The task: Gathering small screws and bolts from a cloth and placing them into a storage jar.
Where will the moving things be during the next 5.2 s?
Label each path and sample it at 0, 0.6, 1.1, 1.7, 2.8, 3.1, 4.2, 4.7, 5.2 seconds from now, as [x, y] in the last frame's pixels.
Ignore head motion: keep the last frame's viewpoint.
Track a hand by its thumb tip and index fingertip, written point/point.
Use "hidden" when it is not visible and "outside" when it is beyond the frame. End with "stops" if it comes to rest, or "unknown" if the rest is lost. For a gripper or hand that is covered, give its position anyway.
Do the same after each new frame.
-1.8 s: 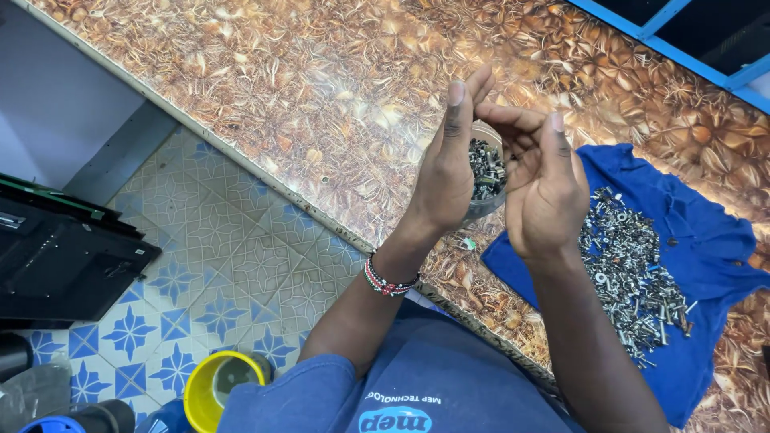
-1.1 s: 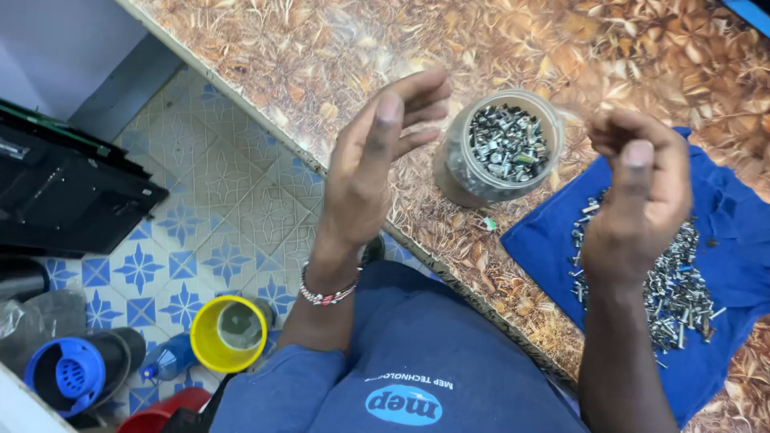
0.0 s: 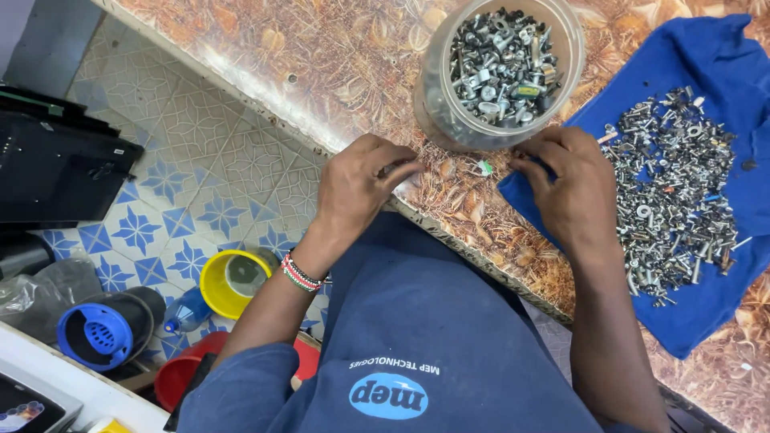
blue cloth: [674, 180] [674, 180] [674, 180] [674, 180] [674, 180] [679, 186] [721, 190] [750, 187] outside
pile of screws and bolts: [668, 192] [668, 192] [668, 192] [668, 192] [668, 192] [668, 192] [719, 207] [736, 201] [753, 194]
left hand: [423, 169]/[415, 155] [431, 151]/[414, 144] [454, 185]/[444, 194] [483, 55]/[480, 73] [588, 215]/[572, 149] [576, 202]/[558, 175] [633, 197]/[622, 183] unknown
right hand: [513, 157]/[522, 146] [572, 173]/[564, 169] [611, 228]/[588, 223] [610, 258]/[580, 243] outside [691, 309]/[735, 316] outside unknown

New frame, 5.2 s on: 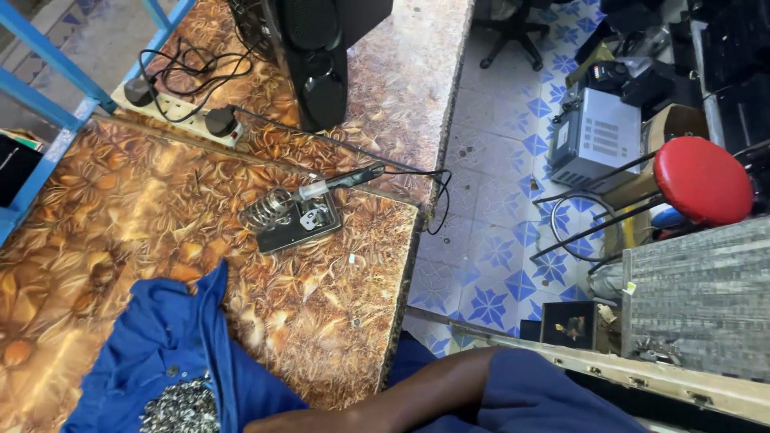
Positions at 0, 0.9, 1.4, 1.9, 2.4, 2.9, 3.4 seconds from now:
blue cloth: [174, 367] [160, 415] [169, 420] outside outside outside outside
pile of screws and bolts: [180, 409] outside outside outside outside outside outside
left hand: [160, 403]/[138, 383] outside outside outside outside outside outside
right hand: outside outside [223, 403]/[154, 404] [240, 399]/[214, 402] outside outside outside

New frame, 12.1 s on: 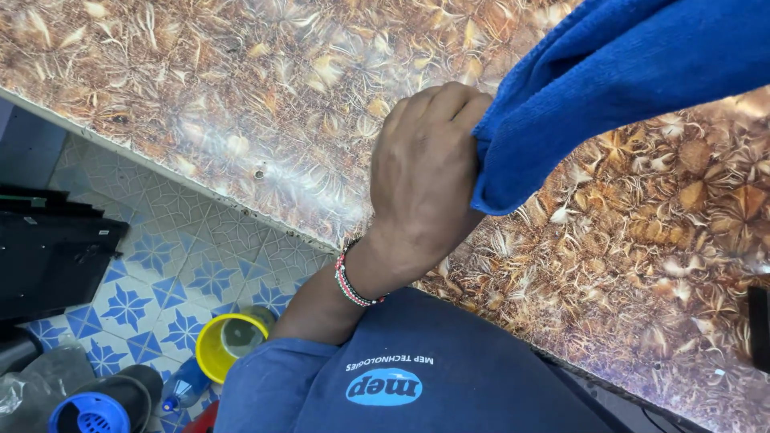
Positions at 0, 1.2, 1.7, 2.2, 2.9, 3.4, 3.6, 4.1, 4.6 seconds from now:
clear plastic jar: hidden [493, 180] [493, 180] [493, 180] [442, 174] [446, 133] [443, 143] [446, 98] [452, 112]
blue cloth: [608, 78] [656, 171] [598, 186] [619, 193] stops
left hand: [517, 146]/[494, 126] [497, 153]/[505, 106] [508, 134]/[511, 131] [518, 164]/[520, 153] [390, 163]/[456, 73] [422, 88]/[449, 96] [412, 100]/[453, 50] [428, 101]/[449, 44] [405, 94]/[443, 27]

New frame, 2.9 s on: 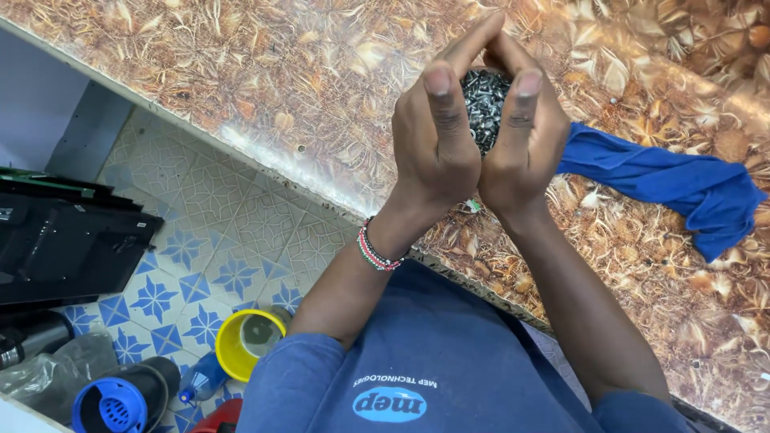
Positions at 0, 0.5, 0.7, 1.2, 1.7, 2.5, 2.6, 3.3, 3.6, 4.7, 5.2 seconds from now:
clear plastic jar: [482, 118] [486, 87] [481, 101] [484, 63] [488, 81] [463, 96] stops
left hand: [444, 78]/[500, 20] [474, 17]/[493, 40] [462, 35]/[497, 3] [474, 45]/outside [454, 34]/outside [314, 218]/[347, 224] [355, 245]/[383, 260] [398, 239]/[424, 248] [468, 267]/[495, 300] [540, 315]/[568, 337] [519, 315]/[548, 334]
right hand: [530, 82]/[501, 33] [506, 45]/[481, 28] [513, 44]/[479, 33] [501, 30]/[472, 33] [514, 27]/[479, 16] [510, 222]/[503, 208] [484, 232]/[484, 213] [447, 235]/[444, 220] [560, 222]/[562, 216] [594, 309]/[616, 281] [616, 225]/[654, 179]

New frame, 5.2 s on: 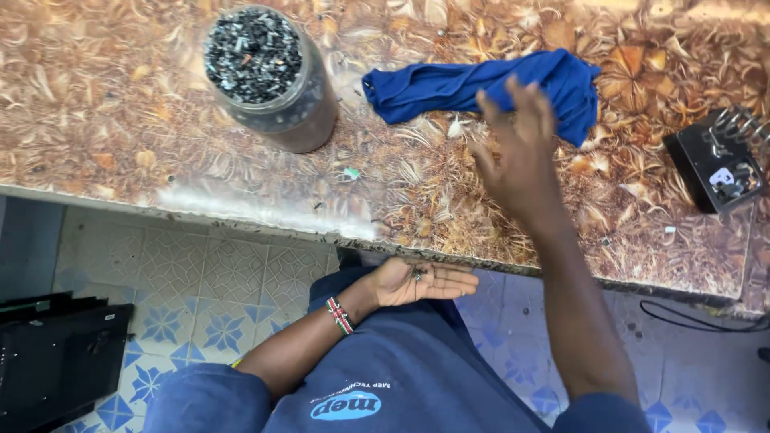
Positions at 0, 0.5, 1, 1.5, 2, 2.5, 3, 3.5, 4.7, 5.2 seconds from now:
blue cloth: [479, 89] [515, 77] [569, 54] [606, 71] stops
small handful of stray screws: [417, 274] [347, 283] [385, 272] [388, 269] [392, 274] [397, 272] [401, 273] [403, 269] [343, 266] [344, 266]
left hand: [436, 262]/[469, 269] [358, 262]/[394, 264] [406, 258]/[437, 272] [406, 262]/[441, 270] [407, 266]/[425, 269] [417, 257]/[450, 271] [423, 258]/[453, 272] [416, 246]/[447, 257] [353, 252]/[396, 261] [353, 248]/[371, 255]
right hand: [470, 147]/[481, 93] [549, 68]/[542, 33] [604, 31]/outside [534, 111]/[531, 97] [390, 275]/[390, 270] [412, 55]/[408, 39] [408, 55]/[408, 39] [409, 215]/[407, 185] [318, 83]/[321, 89] [336, 236]/[320, 209]

